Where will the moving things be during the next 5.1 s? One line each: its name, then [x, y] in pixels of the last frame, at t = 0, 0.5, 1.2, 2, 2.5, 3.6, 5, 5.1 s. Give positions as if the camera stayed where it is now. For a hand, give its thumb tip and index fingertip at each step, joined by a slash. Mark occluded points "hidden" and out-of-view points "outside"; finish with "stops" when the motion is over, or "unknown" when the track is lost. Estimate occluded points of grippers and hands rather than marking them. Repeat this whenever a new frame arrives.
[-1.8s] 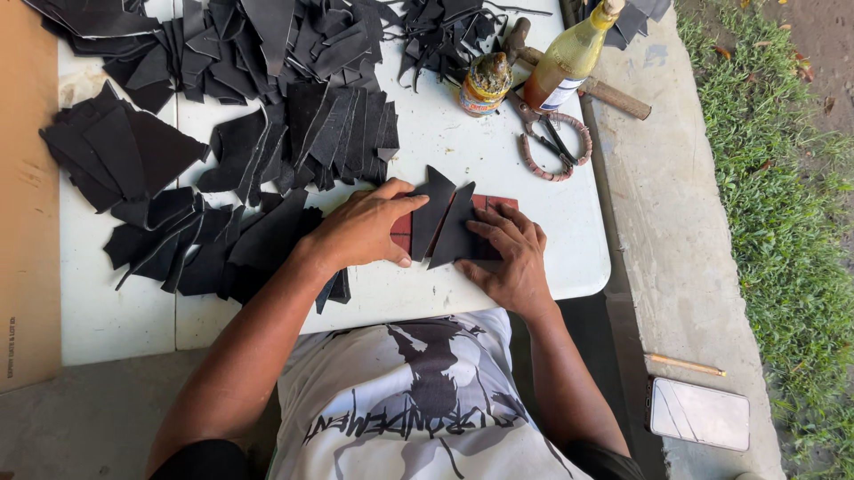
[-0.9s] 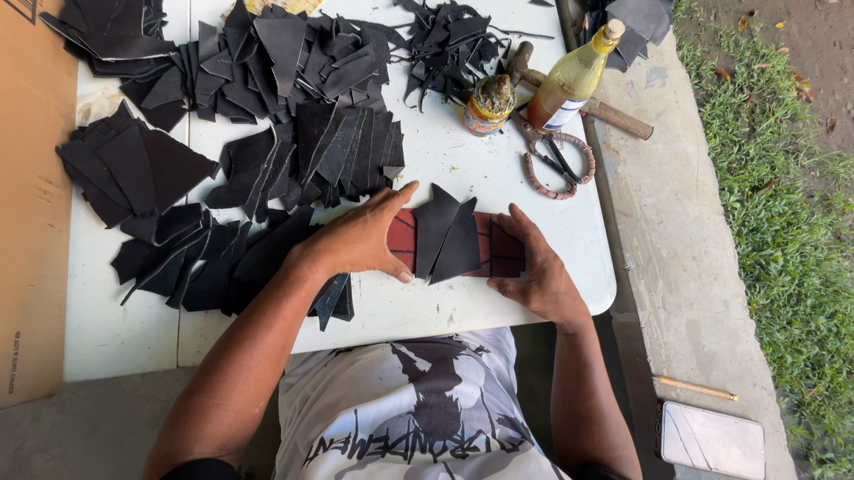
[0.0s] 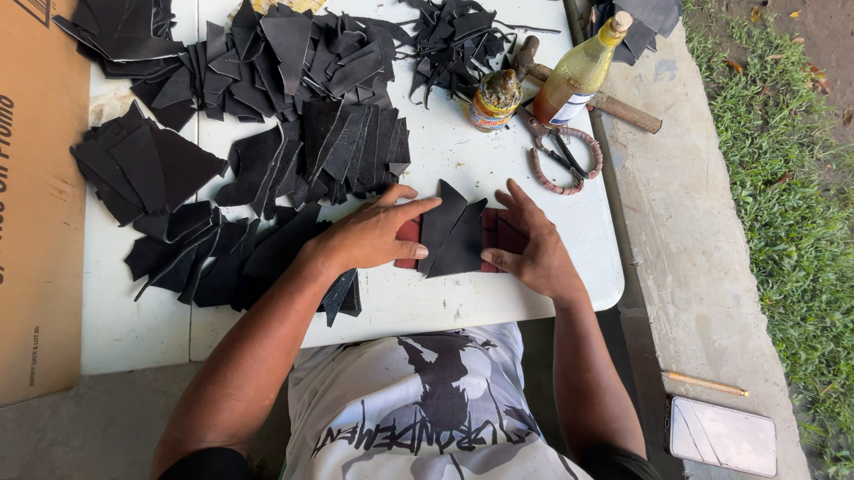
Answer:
black leather triangular piece: [462, 244] [458, 241] [457, 249] [457, 255] [456, 250] [453, 255] stops
left hand: [424, 256]/[434, 201] [419, 251]/[433, 210] [417, 258]/[432, 212] [418, 272]/[435, 215] [416, 290]/[436, 211] [419, 251]/[425, 196] [412, 263]/[426, 222] [411, 262]/[427, 224]
right hand: [485, 259]/[512, 181] [496, 231]/[517, 168] [469, 261]/[491, 186] [470, 290]/[476, 245] [472, 288]/[495, 213] [466, 284]/[476, 231] [526, 235]/[521, 199] [542, 230]/[532, 192]

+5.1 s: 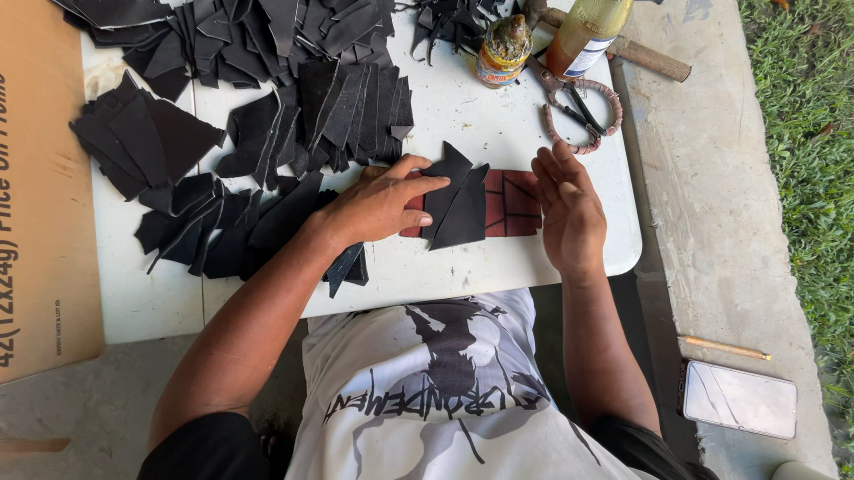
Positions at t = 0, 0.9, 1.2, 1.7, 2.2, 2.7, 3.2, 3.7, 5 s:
black leather piece with pointed tip: [444, 187] [446, 188] [445, 189] [449, 191] [457, 184] [456, 190] [456, 192] [453, 202] [462, 199]
black leather triangular piece: [464, 213] [464, 213] [464, 213] [468, 220] [465, 223] [485, 216] [483, 222] [488, 234] [484, 226]
left hand: [427, 223]/[444, 182] [430, 227]/[446, 187] [431, 214]/[441, 173] [434, 211]/[426, 175] [446, 200]/[447, 171] [457, 218]/[454, 188] [460, 223]/[451, 184] [464, 210]/[468, 187] [472, 186]/[471, 172]
right hand: [567, 186]/[558, 144] [537, 164]/[503, 128] [533, 189]/[522, 172] [493, 228]/[501, 202] [491, 217]/[507, 175] [474, 227]/[470, 204] [468, 233]/[470, 206] [481, 218]/[488, 211] [494, 195]/[502, 192]

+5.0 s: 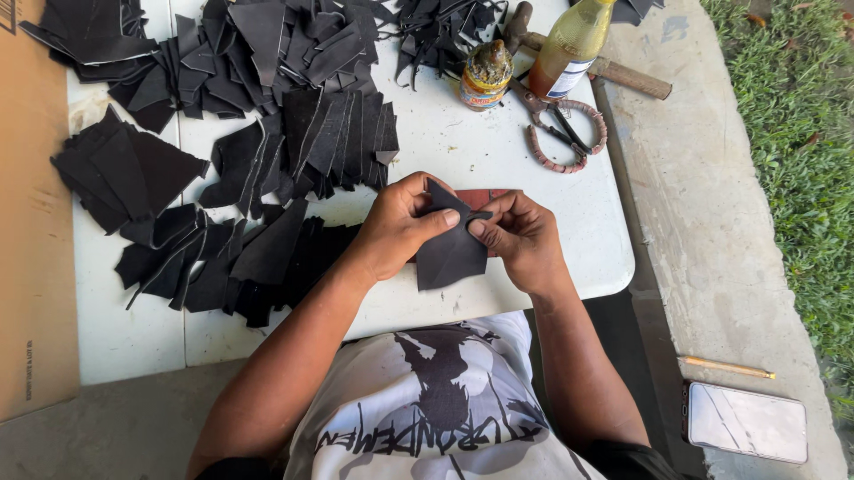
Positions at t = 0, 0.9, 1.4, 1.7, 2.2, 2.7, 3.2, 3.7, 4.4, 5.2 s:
black leather piece with pointed tip: [443, 227] [449, 181] [458, 170] [455, 157] [456, 164] [453, 162] [440, 156] [447, 160] [439, 145] [443, 149]
black leather triangular piece: [466, 253] [486, 197] [499, 206] [489, 188] [485, 196] [485, 193] [473, 185] [480, 187] [483, 168] [483, 168]
left hand: [452, 214]/[451, 200] [453, 220]/[454, 192] [448, 216]/[454, 177] [460, 192]/[464, 172] [457, 191]/[456, 179] [458, 189]/[453, 175] [446, 187]/[441, 174] [447, 203]/[449, 177] [451, 181]/[447, 162] [443, 211]/[444, 173]
right hand: [475, 222]/[483, 219] [473, 223]/[478, 195] [498, 232]/[482, 204] [494, 201]/[477, 198] [485, 198]/[475, 195] [481, 194]/[478, 194] [466, 207]/[465, 188] [469, 211]/[461, 201] [470, 202]/[467, 183] [466, 212]/[464, 190]

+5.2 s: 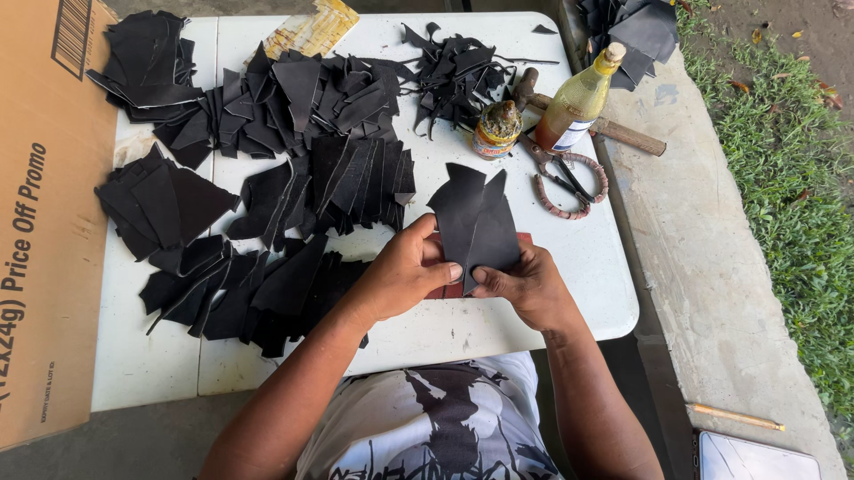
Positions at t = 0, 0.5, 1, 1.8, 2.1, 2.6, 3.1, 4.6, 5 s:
black leather piece with pointed tip: [458, 213] [457, 210] [450, 242] [450, 250] [450, 246] [452, 246] [452, 246] [453, 246] [463, 244]
black leather triangular piece: [494, 231] [491, 232] [472, 270] [468, 275] [467, 272] [467, 271] [467, 271] [464, 274] [476, 272]
left hand: [457, 269]/[459, 234] [459, 265]/[449, 249] [443, 244]/[442, 213] [445, 250]/[442, 220] [445, 250]/[429, 197] [440, 236]/[431, 216] [442, 235]/[431, 224] [442, 258]/[433, 227] [458, 276]/[464, 221]
right hand: [478, 271]/[475, 251] [472, 264]/[470, 260] [488, 291]/[504, 278] [491, 322]/[487, 303] [506, 317]/[518, 282] [486, 335]/[485, 303] [478, 329]/[481, 291] [488, 331]/[478, 297] [491, 329]/[479, 297]

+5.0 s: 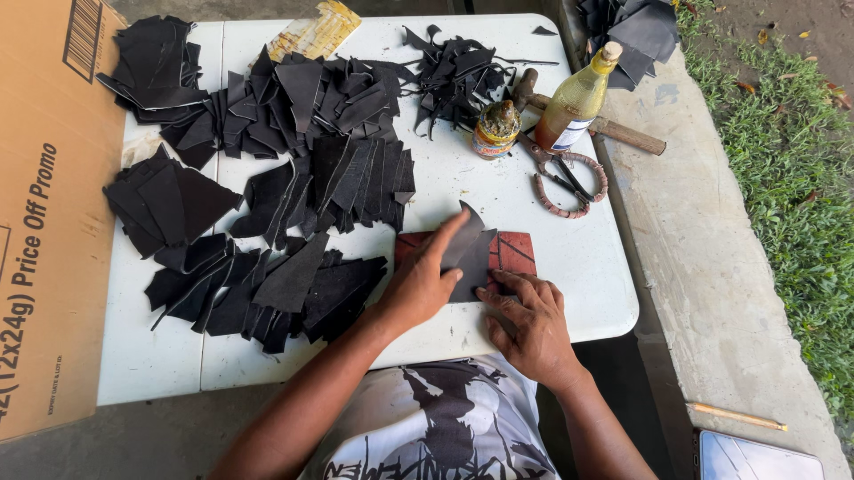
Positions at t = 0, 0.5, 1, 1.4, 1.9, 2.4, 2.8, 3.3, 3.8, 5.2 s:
black leather piece with pointed tip: [463, 243] [435, 224] [177, 188] [163, 194] stops
black leather triangular piece: [475, 271] [454, 256] [208, 200] [191, 205] stops
long black leather triangle: [292, 277] [292, 277] [292, 277] [295, 277] [298, 276] [302, 275] [306, 270] [309, 270] [304, 268] [281, 280]
left hand: [459, 275]/[464, 221] [439, 260]/[442, 220] [191, 203]/[167, 172] [344, 275]/[333, 246] [327, 266]/[330, 267] [277, 261]/[281, 250] [317, 316]/[290, 258] [317, 310]/[309, 276] [297, 270]/[305, 254] [361, 359]/[356, 303]
right hand: [492, 328]/[480, 296] [567, 210]/[571, 185] [548, 219]/[554, 196] [387, 293]/[381, 284] [389, 296]/[380, 281] [384, 305]/[362, 296] [394, 277]/[381, 262] [368, 344]/[334, 293] [366, 315]/[346, 291] [388, 250]/[382, 248]

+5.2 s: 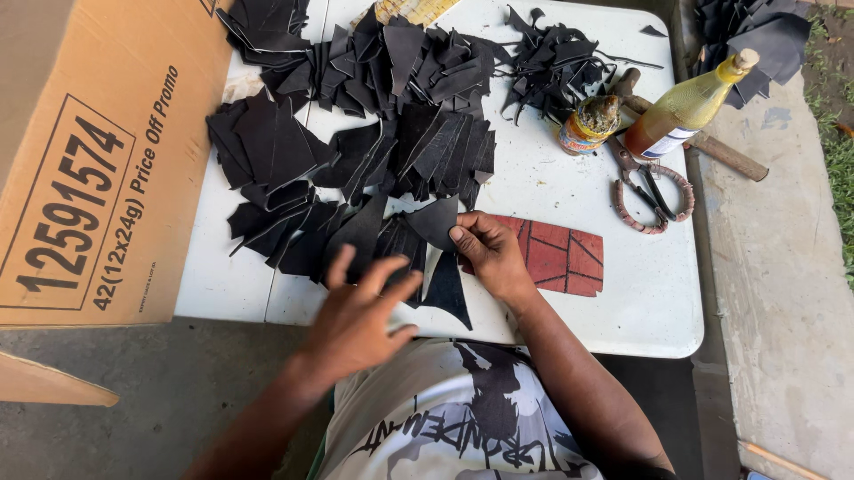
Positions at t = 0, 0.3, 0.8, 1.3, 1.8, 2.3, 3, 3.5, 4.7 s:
black leather wedge piece: [435, 221] [463, 212] [471, 224] [503, 223] [584, 240] [569, 266] [566, 271] [563, 284] [577, 272]
small dark gray leather triangle: [447, 289] [460, 276] [395, 238] [420, 248] [347, 214] [504, 250] [511, 253] [509, 260] [524, 252]
left hand: [411, 336]/[415, 280] [445, 300]/[446, 290] [381, 247]/[373, 223] [406, 249]/[390, 264] [357, 229]/[346, 224] [495, 248]/[501, 230] [495, 290]/[501, 239] [488, 306]/[501, 254] [496, 297]/[523, 240]
right hand: [454, 234]/[447, 231] [479, 213]/[476, 211] [483, 225]/[483, 220] [520, 236]/[528, 236] [608, 245]/[605, 238] [590, 267]/[591, 256] [554, 290]/[567, 259] [553, 327]/[564, 278] [563, 311]/[578, 263]

